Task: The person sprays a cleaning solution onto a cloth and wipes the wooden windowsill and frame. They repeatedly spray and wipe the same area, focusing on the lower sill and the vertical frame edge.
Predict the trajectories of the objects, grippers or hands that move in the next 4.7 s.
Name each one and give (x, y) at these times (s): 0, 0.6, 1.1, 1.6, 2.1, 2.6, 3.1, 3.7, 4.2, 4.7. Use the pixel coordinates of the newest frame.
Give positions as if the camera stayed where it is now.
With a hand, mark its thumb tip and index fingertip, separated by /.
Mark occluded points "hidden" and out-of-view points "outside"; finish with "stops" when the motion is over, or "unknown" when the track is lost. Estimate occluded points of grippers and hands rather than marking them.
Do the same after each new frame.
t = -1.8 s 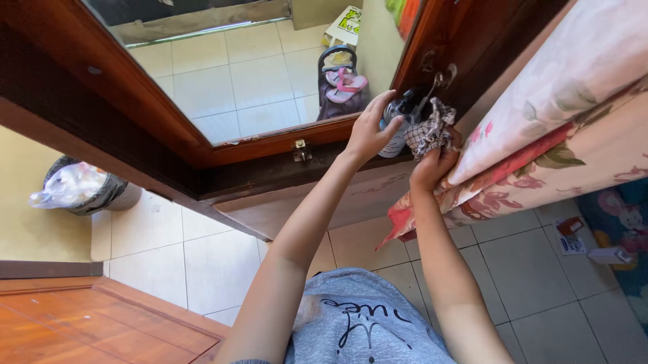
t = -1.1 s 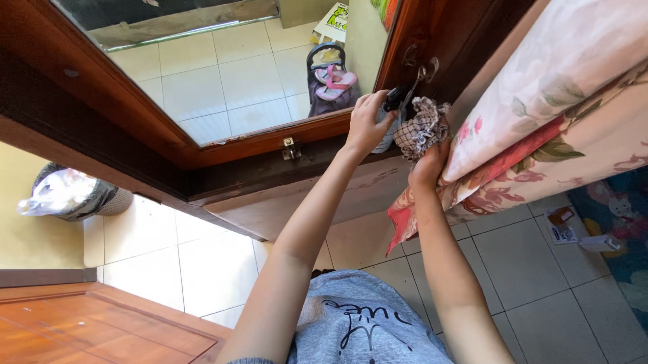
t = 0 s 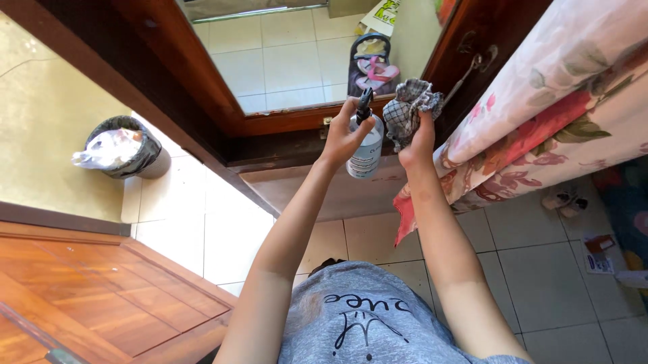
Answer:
light blue spray bottle with black nozzle: (364, 142) (338, 162) (325, 170) (316, 171) (315, 174) (316, 172) (315, 176) (328, 183) (359, 183) (392, 187)
checkered cleaning cloth: (410, 109) (367, 103) (354, 98) (352, 98) (351, 102) (352, 106) (348, 110) (378, 126) (392, 165) (412, 189)
left hand: (373, 118)/(367, 110) (352, 128)/(345, 126) (342, 133)/(337, 124) (335, 130)/(334, 123) (333, 136)/(333, 128) (337, 134)/(336, 127) (337, 140)/(336, 133) (347, 156)/(347, 145) (380, 156)/(378, 142) (408, 153)/(400, 146)
right hand: (418, 99)/(414, 97) (375, 88)/(364, 89) (362, 81)/(350, 84) (357, 82)/(345, 81) (359, 86)/(347, 82) (357, 93)/(347, 90) (353, 96)/(342, 95) (389, 116)/(383, 113) (389, 143)/(378, 148) (395, 151)/(393, 162)

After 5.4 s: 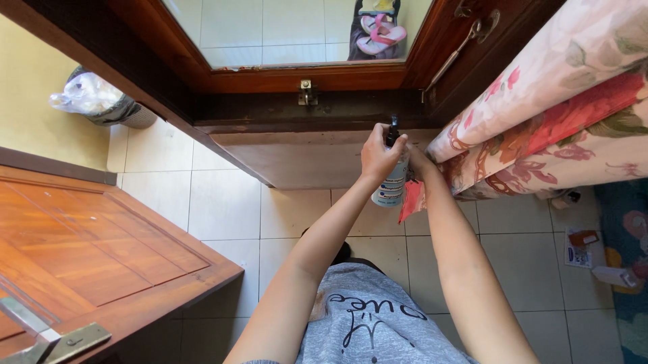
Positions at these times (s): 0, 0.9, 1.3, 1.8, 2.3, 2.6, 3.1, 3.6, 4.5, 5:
light blue spray bottle with black nozzle: (391, 172) (382, 171) (372, 173) (355, 172) (336, 176) (324, 178) (306, 183) (286, 187) (262, 191) (250, 193)
checkered cleaning cloth: hidden (399, 168) (389, 169) (376, 169) (356, 175) (345, 174) (326, 178) (306, 180) (280, 183) (262, 185)
left hand: (403, 136)/(393, 132) (393, 134)/(380, 128) (383, 136)/(369, 130) (362, 135)/(350, 129) (341, 139)/(330, 136) (326, 140)/(315, 136) (304, 146)/(295, 142) (279, 151)/(270, 147) (248, 155)/(241, 154) (234, 157)/(225, 156)
right hand: (396, 145)/(390, 152) (383, 141)/(375, 145) (371, 143)/(364, 143) (363, 158)/(348, 152) (337, 155)/(328, 150) (323, 150)/(316, 151) (302, 158)/(294, 158) (275, 155)/(277, 164) (239, 163)/(246, 166) (216, 170)/(233, 172)

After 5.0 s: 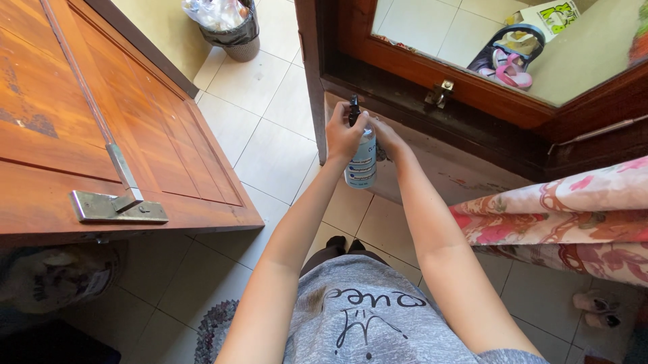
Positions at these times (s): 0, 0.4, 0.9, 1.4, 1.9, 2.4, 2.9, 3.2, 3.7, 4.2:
light blue spray bottle with black nozzle: (361, 154) (356, 149) (353, 147) (369, 150) (405, 151) (426, 156) (449, 163) (456, 163) stops
checkered cleaning cloth: (381, 152) (375, 146) (372, 143) (388, 147) (428, 139) (464, 142) (503, 155) (523, 158) (523, 135) (524, 144)
left hand: (367, 114)/(357, 111) (358, 110)/(348, 104) (356, 108)/(347, 105) (379, 114)/(375, 110) (422, 117)/(418, 117) (452, 127)/(447, 124) (480, 133)/(471, 130) (490, 133)/(480, 131) (483, 124)/(473, 125) (485, 125)/(475, 127)
right hand: (355, 118)/(355, 128) (346, 108)/(346, 119) (344, 107)/(345, 119) (365, 107)/(369, 120) (426, 106)/(436, 120) (469, 125)/(475, 144) (513, 148)/(513, 144) (534, 152)/(547, 150) (521, 132)/(532, 124) (504, 145)/(523, 125)

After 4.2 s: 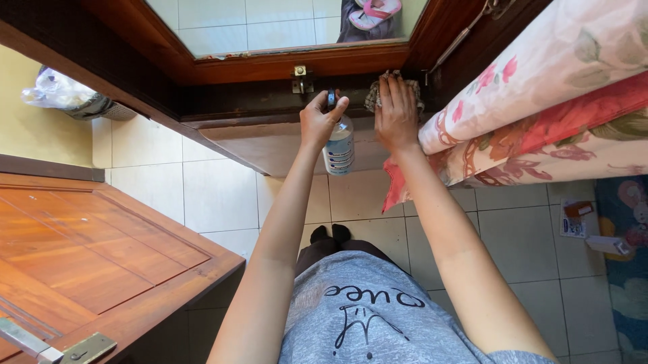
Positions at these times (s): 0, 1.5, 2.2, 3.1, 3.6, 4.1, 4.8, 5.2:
light blue spray bottle with black nozzle: (338, 143) (339, 141) (338, 142) (311, 143) stops
checkered cleaning cloth: (393, 95) (405, 89) (407, 90) (387, 91) (371, 98) (392, 91) (345, 96) (386, 92)
left hand: (346, 98)/(341, 102) (348, 102)/(343, 99) (348, 102)/(342, 102) (320, 106)/(314, 103) stops
right hand: (378, 103)/(381, 79) (390, 97)/(398, 72) (399, 102)/(401, 75) (379, 102)/(381, 74) (356, 106)/(361, 76) (383, 102)/(388, 77) (331, 108)/(323, 82) (378, 103)/(381, 77)

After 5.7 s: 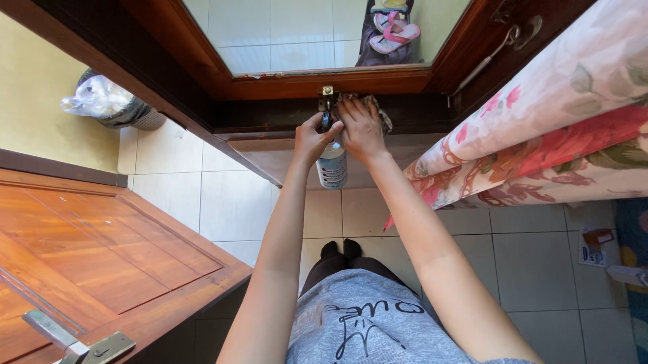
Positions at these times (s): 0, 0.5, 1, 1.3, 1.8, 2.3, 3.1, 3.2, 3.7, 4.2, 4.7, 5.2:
checkered cleaning cloth: (366, 113) (394, 113) (364, 114) (387, 113) (367, 114) (397, 112) (386, 114) (401, 112) (366, 115) (389, 113) (402, 121) (420, 126)
right hand: (344, 126)/(338, 103) (385, 123)/(381, 99) (347, 129)/(340, 105) (378, 128)/(375, 103) (349, 130)/(346, 104) (390, 126)/(387, 102) (379, 128)/(376, 103) (395, 124)/(393, 101) (353, 129)/(348, 104) (383, 130)/(380, 104) (395, 139)/(396, 113) (392, 139)/(416, 128)

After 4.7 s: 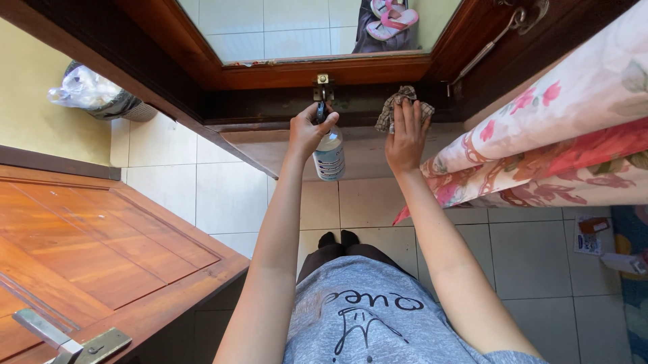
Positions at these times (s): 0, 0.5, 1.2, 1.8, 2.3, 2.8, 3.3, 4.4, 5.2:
checkered cleaning cloth: (403, 111) (421, 116) (436, 116) (406, 119) (394, 118) (388, 117) (390, 118) (385, 120) (360, 122)
left hand: (336, 114)/(331, 111) (337, 115)/(332, 111) (336, 116)/(332, 112) (333, 115)/(328, 110) (328, 118)/(322, 111) stops
right hand: (396, 129)/(397, 102) (393, 129)/(417, 118) (420, 119)/(429, 115) (391, 122)/(411, 118) (376, 117)/(395, 120) (378, 115)/(397, 119) (373, 116)/(393, 119) (370, 117)/(390, 120) (363, 112)/(376, 115)

